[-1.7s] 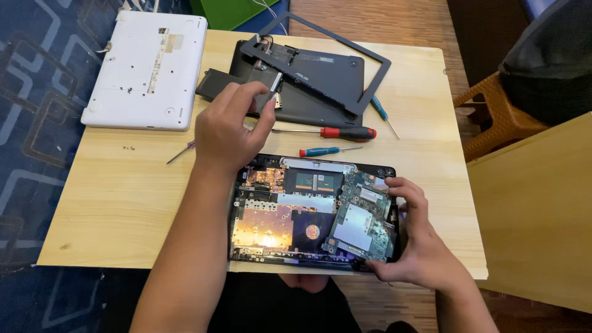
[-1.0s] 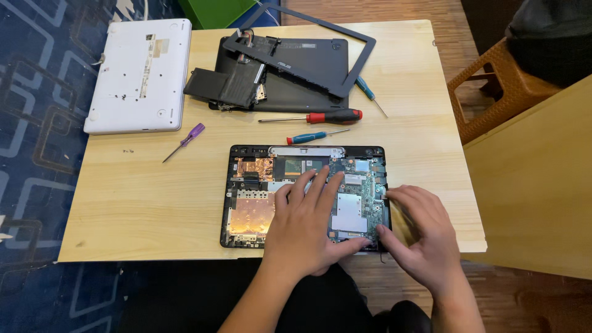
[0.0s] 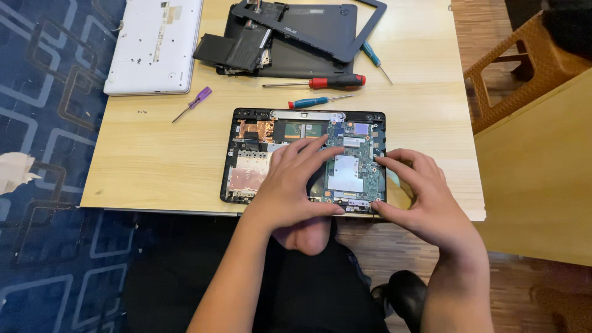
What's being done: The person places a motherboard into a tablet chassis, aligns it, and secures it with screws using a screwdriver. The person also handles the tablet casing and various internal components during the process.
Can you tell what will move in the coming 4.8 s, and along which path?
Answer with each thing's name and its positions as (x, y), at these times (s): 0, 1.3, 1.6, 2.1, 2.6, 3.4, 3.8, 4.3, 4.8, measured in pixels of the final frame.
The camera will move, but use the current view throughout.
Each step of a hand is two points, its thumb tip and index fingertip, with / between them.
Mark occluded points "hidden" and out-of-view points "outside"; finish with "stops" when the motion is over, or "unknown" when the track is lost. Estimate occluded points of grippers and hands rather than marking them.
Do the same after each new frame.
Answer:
green motherboard with silver shield: (352, 167) (494, 121) (482, 127) (472, 123) (466, 131) (460, 124) (432, 142) (355, 159) (327, 144)
open black device chassis: (304, 161) (302, 160) (286, 175) (270, 202) (258, 209) (277, 191) (296, 173) stops
left hand: (342, 215)/(341, 149) (394, 209)/(371, 172) (356, 262)/(331, 248) (345, 269)/(328, 257) (284, 293)/(278, 244) (223, 256)/(267, 229) (298, 219)/(291, 182) (354, 223)/(313, 117) (344, 194)/(278, 101)
right hand: (373, 205)/(377, 160) (495, 148)/(506, 142) (492, 150)/(500, 141) (473, 153)/(498, 136) (486, 161)/(496, 149) (465, 155)/(494, 130) (441, 174)/(448, 157) (358, 198)/(375, 177) (373, 184)/(376, 171)

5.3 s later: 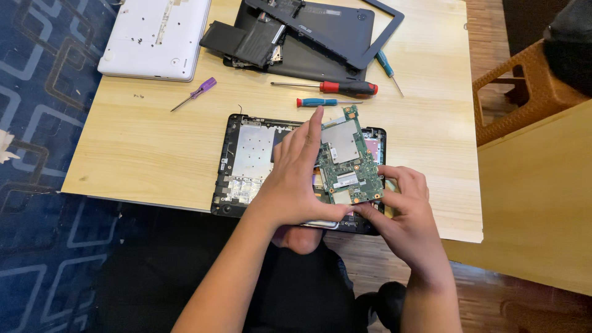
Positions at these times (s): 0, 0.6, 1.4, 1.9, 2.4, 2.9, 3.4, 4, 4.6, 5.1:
green motherboard with silver shield: (346, 159) (357, 169) (357, 169) (357, 168) (355, 170) (356, 171) (359, 173) stops
left hand: (345, 214)/(320, 109) (351, 222)/(351, 139) (352, 222)/(354, 149) (355, 196)/(347, 186) (350, 181)/(342, 182) (364, 222)/(351, 139) (359, 219)/(347, 132) (359, 219)/(347, 145) (356, 212)/(343, 157) (355, 210)/(357, 197)
right hand: (356, 208)/(357, 196) (367, 199)/(362, 194) (371, 198)/(365, 190) (368, 192)/(375, 196) (381, 191)/(386, 170) (361, 195)/(362, 190) (386, 178)/(385, 162) (375, 198)/(385, 170) (375, 185)/(381, 162) (380, 186)/(378, 166)

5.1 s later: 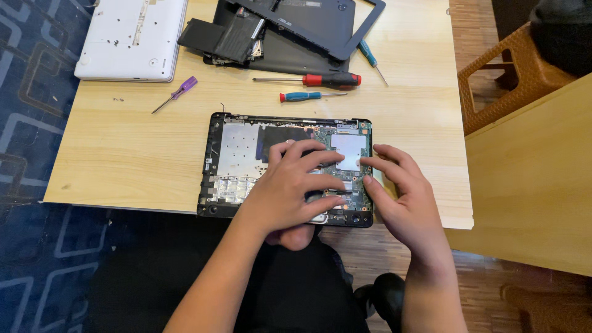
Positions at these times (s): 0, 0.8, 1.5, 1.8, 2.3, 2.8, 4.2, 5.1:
left hand: (341, 203)/(343, 189) (344, 197)/(341, 178) (340, 221)/(343, 170) (336, 217)/(337, 157) (333, 215)/(333, 158) (330, 201)/(331, 167) (331, 181)/(338, 164) (325, 208)/(341, 182)
right hand: (366, 178)/(363, 157) (357, 202)/(355, 163) (391, 183)/(380, 171) (395, 180)/(379, 161) (380, 179)/(370, 160) (382, 184)/(364, 164) (357, 204)/(356, 190) (369, 203)/(366, 201)

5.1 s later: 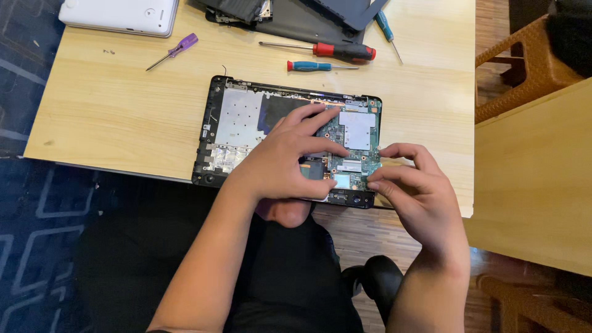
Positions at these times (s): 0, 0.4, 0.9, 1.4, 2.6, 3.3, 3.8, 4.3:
left hand: (328, 185)/(347, 159) (335, 188)/(344, 162) (337, 182)/(344, 159) (342, 185)/(348, 153) (340, 165)/(347, 124) (323, 164)/(342, 135) (329, 179)/(339, 133) (329, 190)/(333, 158)
right hand: (373, 183)/(371, 181) (365, 174)/(364, 170) (378, 169)/(376, 149) (373, 168)/(379, 148) (364, 169)/(373, 137) (359, 197)/(366, 141) (374, 179)/(377, 146) (379, 182)/(387, 147)

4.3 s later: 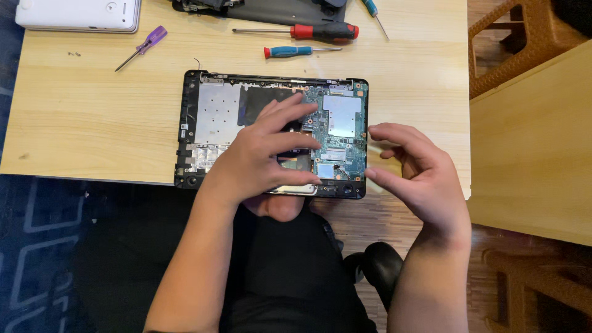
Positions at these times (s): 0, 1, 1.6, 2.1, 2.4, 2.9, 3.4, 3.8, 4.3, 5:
green motherboard with silver shield: (338, 133) (332, 123) (336, 121) (338, 107) (338, 109) (341, 104) (339, 108) stops
left hand: (316, 183)/(317, 149) (322, 165)/(318, 138) (325, 164)/(318, 122) (297, 135)/(290, 132) (327, 154)/(309, 148) (338, 141)/(326, 126) (334, 146)/(296, 116) (328, 135)/(296, 130) (329, 141)/(291, 122) (333, 141)/(284, 112)
right hand: (368, 171)/(374, 133) (351, 168)/(359, 154) (351, 176)/(356, 164) (365, 134)/(393, 130) (361, 139)/(375, 137) (361, 136)/(370, 134) (360, 137)/(367, 135) (363, 134)/(367, 132) (369, 130)/(371, 132) (363, 147)/(381, 113)

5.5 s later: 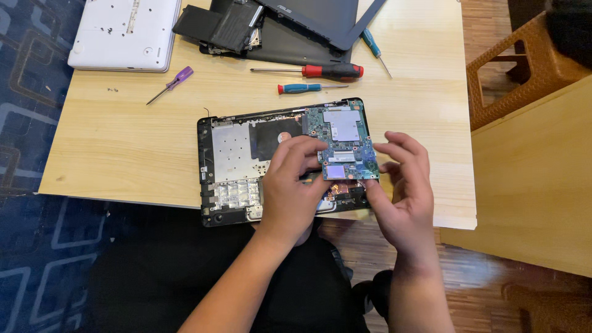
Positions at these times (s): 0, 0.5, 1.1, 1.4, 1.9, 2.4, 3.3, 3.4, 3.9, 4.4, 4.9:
green motherboard with silver shield: (343, 142) (343, 146) (343, 148) (342, 150) (342, 150) (341, 150) (340, 152) (339, 153) (342, 154) stops
left hand: (333, 169)/(325, 146) (327, 175)/(334, 151) (337, 192)/(346, 161) (343, 170)/(343, 168) (341, 165)/(339, 164) (339, 164)/(338, 164) (341, 171)/(338, 175) (343, 173)/(340, 151) (355, 180)/(340, 136) (347, 163)/(354, 131) (341, 179)/(341, 165)
right hand: (367, 179)/(377, 147) (359, 171)/(360, 162) (362, 166)/(362, 166) (364, 165)/(365, 163) (364, 200)/(372, 190) (362, 205)/(363, 191) (369, 175)/(370, 176) (370, 168)/(372, 164) (387, 175)/(372, 150) (399, 181)/(389, 147) (383, 181)/(361, 166)

